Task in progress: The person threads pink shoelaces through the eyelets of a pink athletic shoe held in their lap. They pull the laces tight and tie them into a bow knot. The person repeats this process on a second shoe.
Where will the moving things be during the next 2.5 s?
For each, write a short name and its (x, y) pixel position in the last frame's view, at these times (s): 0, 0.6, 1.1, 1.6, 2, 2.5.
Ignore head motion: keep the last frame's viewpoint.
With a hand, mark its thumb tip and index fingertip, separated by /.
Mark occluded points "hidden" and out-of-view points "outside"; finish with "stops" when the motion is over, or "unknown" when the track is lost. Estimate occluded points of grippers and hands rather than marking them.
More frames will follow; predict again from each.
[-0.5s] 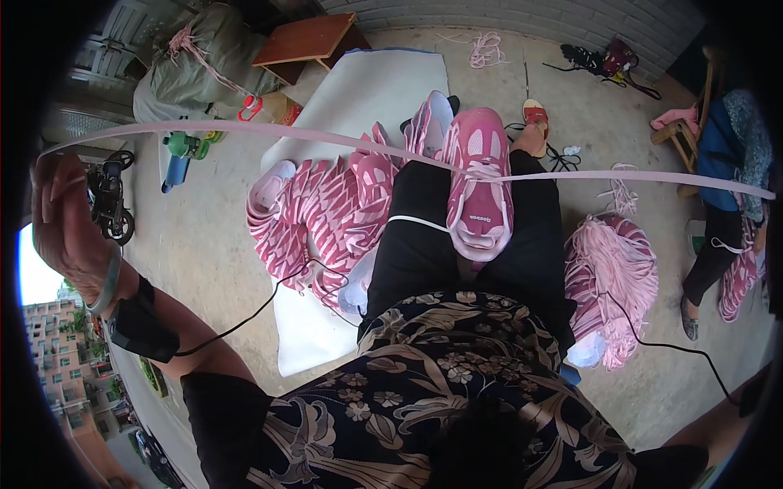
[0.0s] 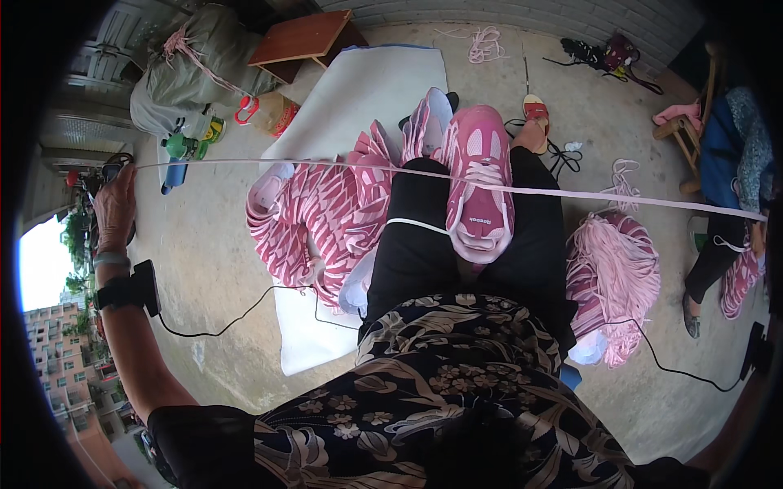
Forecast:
left hand: (129, 173)/(129, 167) (180, 224)/(173, 229) (450, 205)/(444, 217) (455, 163)/(456, 175) (452, 180)/(454, 184) (456, 178)/(458, 183)

